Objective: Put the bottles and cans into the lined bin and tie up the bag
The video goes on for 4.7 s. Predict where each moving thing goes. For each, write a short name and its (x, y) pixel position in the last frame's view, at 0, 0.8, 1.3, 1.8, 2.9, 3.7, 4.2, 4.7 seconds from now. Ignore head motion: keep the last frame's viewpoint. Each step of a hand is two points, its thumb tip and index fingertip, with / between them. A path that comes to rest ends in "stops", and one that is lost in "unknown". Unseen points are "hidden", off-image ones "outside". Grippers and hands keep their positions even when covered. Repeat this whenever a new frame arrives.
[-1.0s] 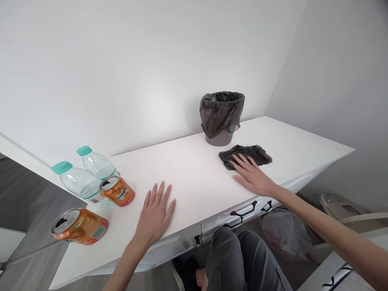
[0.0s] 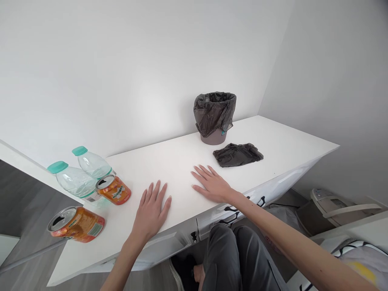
small mauve waste bin: (214, 121) (214, 121) (214, 121) hidden (163, 166) (173, 165) stops
black bin liner: (215, 112) (215, 112) (215, 112) hidden (164, 156) (171, 155) stops
clear bottle with teal cap: (94, 165) (94, 165) (94, 165) (94, 165) (94, 165) (94, 165) (95, 170) (118, 160)
left hand: (169, 200)/(167, 184) (165, 211)/(163, 194) (160, 212)/(160, 196) (159, 216)/(160, 198) (158, 211)/(160, 196) (139, 220)/(146, 203) (83, 154)/(76, 150) unknown
right hand: (193, 187)/(190, 171) (192, 203)/(190, 185) (203, 138)/(200, 118) unknown

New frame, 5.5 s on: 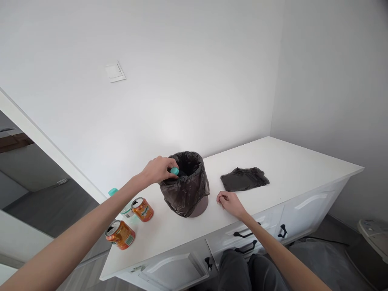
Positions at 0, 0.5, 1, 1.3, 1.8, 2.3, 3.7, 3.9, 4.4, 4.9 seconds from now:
clear bottle with teal cap: (124, 206) (124, 206) (124, 206) (124, 206) (116, 179) (184, 167) hidden hidden hidden hidden
orange soda can: (142, 209) (142, 209) (142, 209) (142, 209) (142, 209) (142, 209) (182, 165) (181, 172) stops
orange soda can: (121, 234) (121, 234) (121, 234) (121, 234) (121, 234) (121, 234) (121, 234) (121, 234) (125, 233) (179, 161)
left hand: (178, 176)/(177, 171) (174, 162)/(178, 161) unknown

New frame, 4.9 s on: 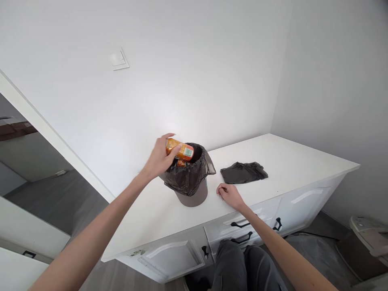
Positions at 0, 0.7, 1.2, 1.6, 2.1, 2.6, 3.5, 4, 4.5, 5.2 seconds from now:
black bin liner: (187, 171) (187, 171) (187, 171) (187, 171) (187, 171) (187, 171) (185, 172) (180, 172) (174, 164) (172, 158)
orange soda can: (180, 150) (187, 163) (187, 163) (187, 163) (187, 163) (187, 163) (187, 163) (187, 163) (187, 163) hidden
left hand: (179, 145)/(174, 133) (163, 205)/(158, 197) (167, 206)/(163, 197) unknown
right hand: (221, 191)/(219, 195) (221, 191)/(218, 195) (222, 191)/(219, 195) (222, 191)/(219, 195) (222, 191)/(219, 195) (221, 191)/(219, 195) (210, 151)/(209, 157) (197, 155)/(204, 150) (197, 145)/(201, 136) (217, 137)/(222, 128)

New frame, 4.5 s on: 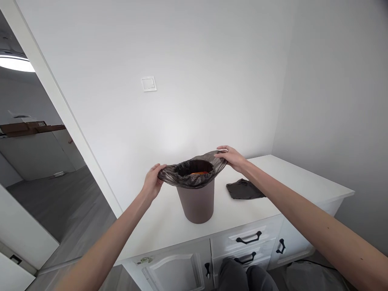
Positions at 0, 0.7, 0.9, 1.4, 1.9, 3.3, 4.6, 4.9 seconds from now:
black bin liner: (194, 171) (194, 166) (194, 166) (195, 167) (193, 169) (196, 160) (189, 139) (162, 167)
left hand: (167, 167)/(164, 165) (151, 164)/(140, 159) (153, 164)/(144, 158) (150, 163)/(147, 161) (173, 161)/(177, 163) unknown
right hand: (214, 157)/(217, 150) (232, 152)/(236, 145) (234, 156)/(237, 150) (240, 151)/(241, 150) (215, 161)/(213, 160) (208, 144)/(208, 144) (206, 100)/(206, 103) (161, 103)/(169, 116)

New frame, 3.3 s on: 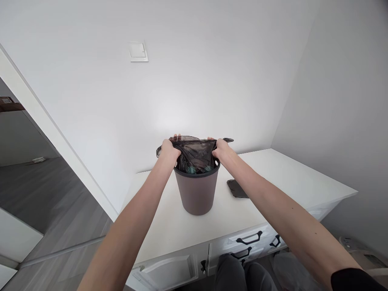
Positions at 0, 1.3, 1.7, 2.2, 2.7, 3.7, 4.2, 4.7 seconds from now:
black bin liner: (196, 155) (192, 131) (153, 184) outside (132, 267) (153, 281) (161, 274) (157, 279)
right hand: (211, 136)/(211, 136) (222, 73)/(222, 78) (155, 56)/(171, 86) (91, 153)/(111, 180) (125, 208)/(134, 224) (123, 264)/(133, 250) (144, 199)/(135, 222) (144, 237)/(148, 258)

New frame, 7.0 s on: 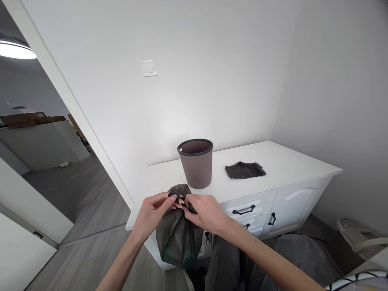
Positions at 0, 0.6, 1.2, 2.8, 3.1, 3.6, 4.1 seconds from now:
black bin liner: (179, 229) (235, 154) (231, 147) (233, 151) stops
spare black plastic bag: (245, 170) (245, 170) (245, 170) (241, 175) (231, 182) (223, 198) (215, 202)
left hand: (175, 196)/(180, 195) (180, 180)/(181, 185) (180, 181)/(180, 190) (183, 182)/(183, 190) (182, 182)/(182, 188) (224, 200)/(223, 197) (194, 195)/(190, 195)
right hand: (187, 206)/(188, 208) (245, 149)/(246, 152) (227, 150)/(230, 152) (234, 187)/(231, 179) (233, 192)/(225, 188) (234, 174)/(226, 179) (240, 183)/(233, 192)

